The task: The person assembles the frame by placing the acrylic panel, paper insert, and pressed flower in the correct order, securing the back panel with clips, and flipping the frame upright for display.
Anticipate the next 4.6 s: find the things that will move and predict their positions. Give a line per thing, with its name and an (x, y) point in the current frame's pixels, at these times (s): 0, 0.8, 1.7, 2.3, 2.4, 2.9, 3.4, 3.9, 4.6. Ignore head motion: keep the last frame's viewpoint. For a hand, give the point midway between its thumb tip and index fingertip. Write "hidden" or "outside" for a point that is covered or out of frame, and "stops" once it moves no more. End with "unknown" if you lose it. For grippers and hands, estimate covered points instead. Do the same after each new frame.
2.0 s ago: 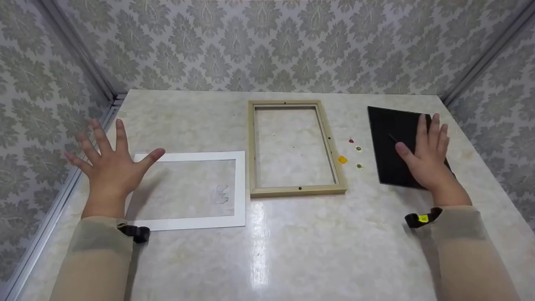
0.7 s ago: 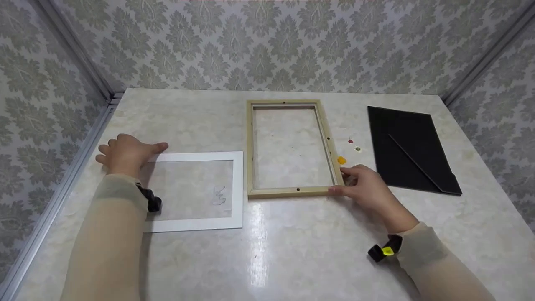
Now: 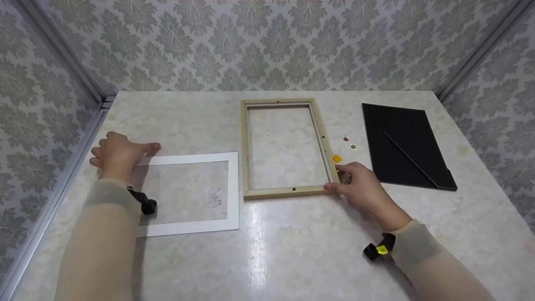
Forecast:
clear acrylic panel: hidden hidden hidden hidden hidden (221, 145) (246, 147) (280, 155) (285, 157)
left hand: (139, 143) (131, 123) (125, 120) (132, 112) (139, 111) (180, 104) (210, 110) (231, 122) (236, 124)

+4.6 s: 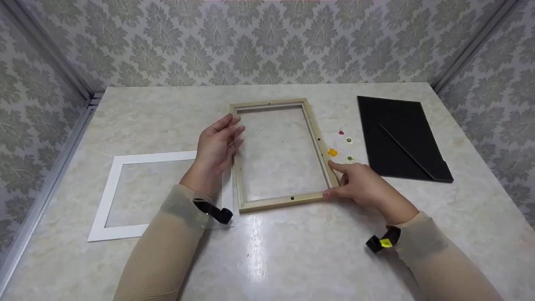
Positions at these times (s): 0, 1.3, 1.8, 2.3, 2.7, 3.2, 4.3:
left hand: (229, 119) (231, 121) (234, 121) (238, 129) (239, 134) (217, 115) (110, 156)

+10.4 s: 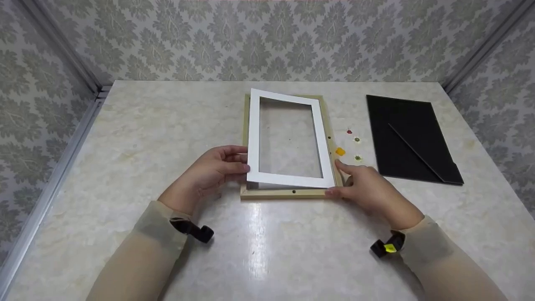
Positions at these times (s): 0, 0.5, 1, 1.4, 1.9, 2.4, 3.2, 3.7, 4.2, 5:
white pressed flower: (358, 158) (358, 158) (358, 158) (358, 158) (358, 158) (358, 158) (358, 157) (357, 151) (325, 133) (268, 114)
right hand: (324, 174) (325, 175) (326, 174) (348, 156) (360, 149) (355, 150) (355, 152) (355, 146) (325, 128) (267, 111)

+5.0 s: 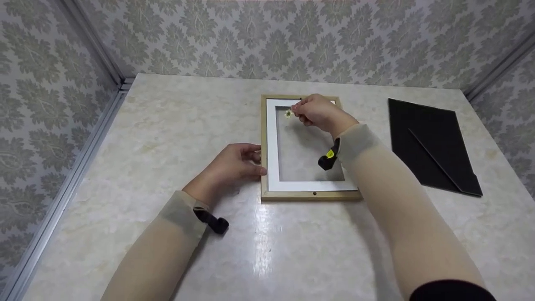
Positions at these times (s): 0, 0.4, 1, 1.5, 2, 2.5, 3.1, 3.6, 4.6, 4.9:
right hand: (287, 111) (288, 116) (348, 120) (368, 132) (372, 131) (372, 132) (371, 133) (366, 137) (352, 150) (353, 150)

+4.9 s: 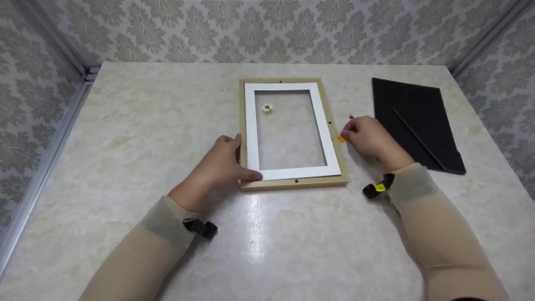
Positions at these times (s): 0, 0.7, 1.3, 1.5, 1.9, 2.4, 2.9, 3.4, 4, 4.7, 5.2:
orange pressed flower: (341, 139) (340, 127) (292, 111) (289, 110) stops
white pressed flower: (359, 125) (359, 125) (359, 125) (359, 125) (359, 125) (359, 125) (359, 125) (359, 125) (358, 126) (349, 119) (315, 127)
right hand: (337, 134) (335, 121) (288, 107) (286, 107) (286, 102) (333, 84) (351, 103) (356, 123) (353, 126) (343, 120) (312, 128)

